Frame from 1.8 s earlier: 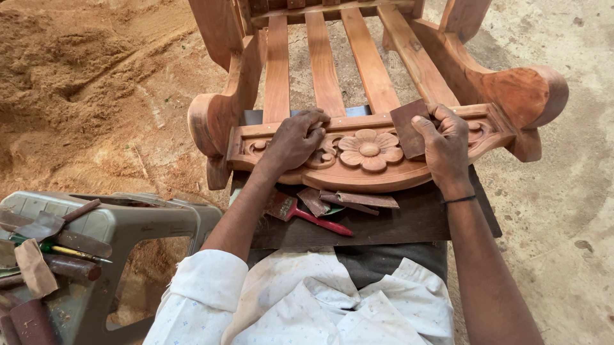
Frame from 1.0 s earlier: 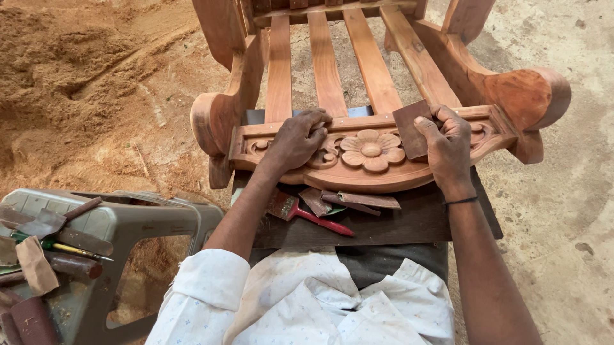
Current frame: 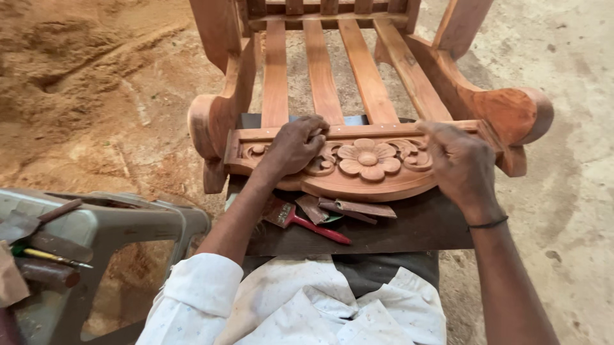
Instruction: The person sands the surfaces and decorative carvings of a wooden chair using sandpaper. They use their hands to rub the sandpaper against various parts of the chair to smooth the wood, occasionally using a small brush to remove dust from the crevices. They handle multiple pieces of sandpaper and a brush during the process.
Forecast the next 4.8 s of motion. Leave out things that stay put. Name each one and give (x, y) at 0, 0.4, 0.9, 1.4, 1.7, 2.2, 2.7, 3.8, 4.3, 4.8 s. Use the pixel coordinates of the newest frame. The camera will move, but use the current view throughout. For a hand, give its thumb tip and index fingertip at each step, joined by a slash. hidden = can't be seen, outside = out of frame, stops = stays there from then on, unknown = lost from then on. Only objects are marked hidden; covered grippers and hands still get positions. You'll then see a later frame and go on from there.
brown sandpaper piece: (399, 150) (394, 157) (381, 170) (374, 171) (367, 176) (362, 179) (362, 178) (363, 179) (371, 174) (396, 157)
right hand: (428, 137)/(420, 125) (402, 173)/(393, 161) (391, 176)/(384, 172) (388, 179)/(376, 165) (384, 180)/(372, 179) (380, 187)/(366, 175) (377, 183)/(365, 173) (376, 185)/(367, 173) (384, 184)/(374, 174) (408, 167)/(404, 156)

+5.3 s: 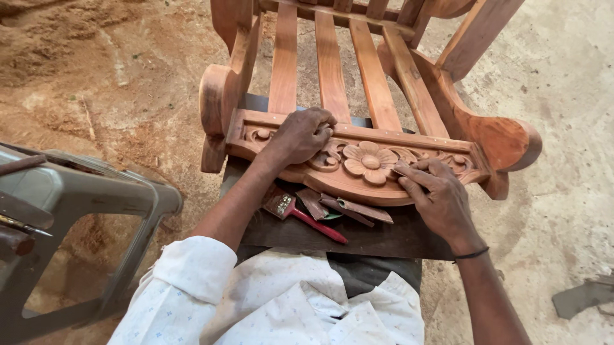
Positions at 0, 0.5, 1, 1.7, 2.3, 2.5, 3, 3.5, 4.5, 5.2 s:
brown sandpaper piece: (399, 168) (377, 176) (386, 169) (378, 175) (373, 176) (382, 168) (383, 173) (390, 176) (390, 161) (379, 146)
right hand: (402, 181)/(398, 166) (388, 180)/(383, 170) (388, 182)/(384, 174) (382, 184)/(377, 174) (383, 182)/(378, 173) (383, 182)/(378, 172) (389, 187)/(382, 177) (396, 183)/(391, 174) (393, 168)/(390, 157) (383, 156)/(380, 147)

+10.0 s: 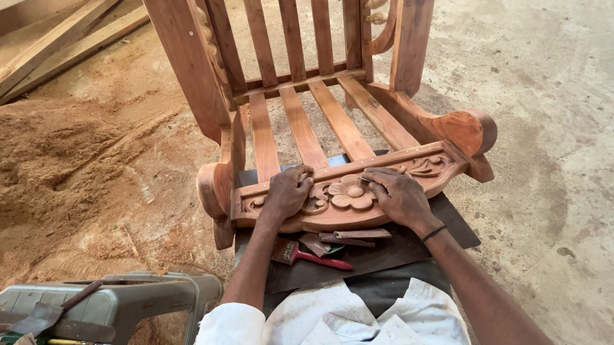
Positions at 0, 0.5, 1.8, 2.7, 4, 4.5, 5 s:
right hand: (371, 185)/(366, 175) (378, 187)/(369, 180) (389, 189)/(375, 176) (387, 191)/(375, 180) (391, 194)/(375, 180) stops

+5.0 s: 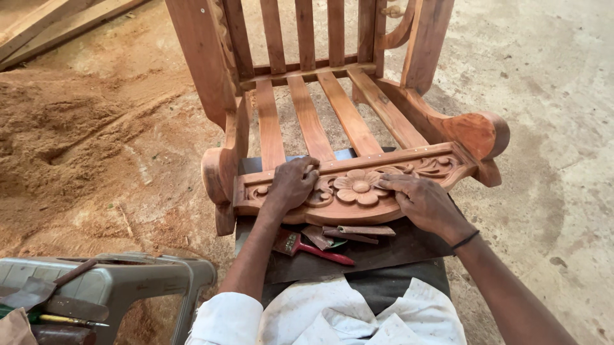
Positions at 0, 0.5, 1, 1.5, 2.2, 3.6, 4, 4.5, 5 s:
brown sandpaper piece: (379, 183) (379, 181) (377, 175) (372, 176) (369, 172) (374, 183) (375, 176) (380, 194) (383, 183)
right hand: (397, 194)/(382, 181) (396, 194)/(383, 179) (390, 184)/(377, 169) (389, 183)/(373, 173) (391, 185)/(367, 173) (393, 202)/(375, 183) (398, 195)/(376, 177) (404, 208)/(383, 186) (401, 202)/(384, 189)

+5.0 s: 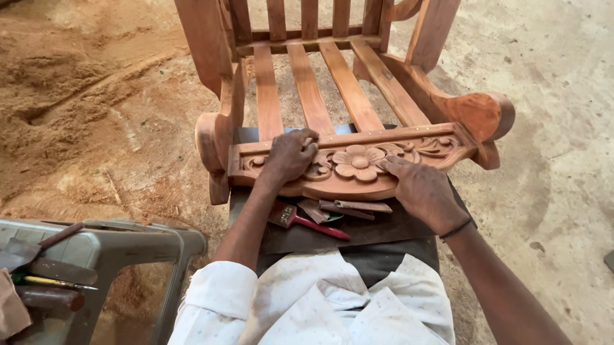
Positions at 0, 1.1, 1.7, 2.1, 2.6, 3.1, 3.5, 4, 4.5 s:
brown sandpaper piece: (384, 164) (364, 172) (370, 168) (378, 162) (382, 160) (373, 168) (364, 174) (372, 155) (348, 148)
left hand: (317, 146)/(316, 138) (316, 144)/(315, 137) (317, 143)/(316, 136) (317, 142)/(315, 135) (316, 144)/(315, 136) (316, 143)/(316, 135) (309, 139)/(311, 136) (308, 136)/(311, 133) (307, 145)/(311, 136)
right hand: (400, 183)/(384, 170) (392, 185)/(370, 176) (396, 182)/(375, 174) (398, 177)/(377, 164) (400, 179)/(382, 167) (391, 179)/(376, 169) (394, 181)/(379, 165) (378, 166)/(361, 154) (351, 169)/(347, 158)

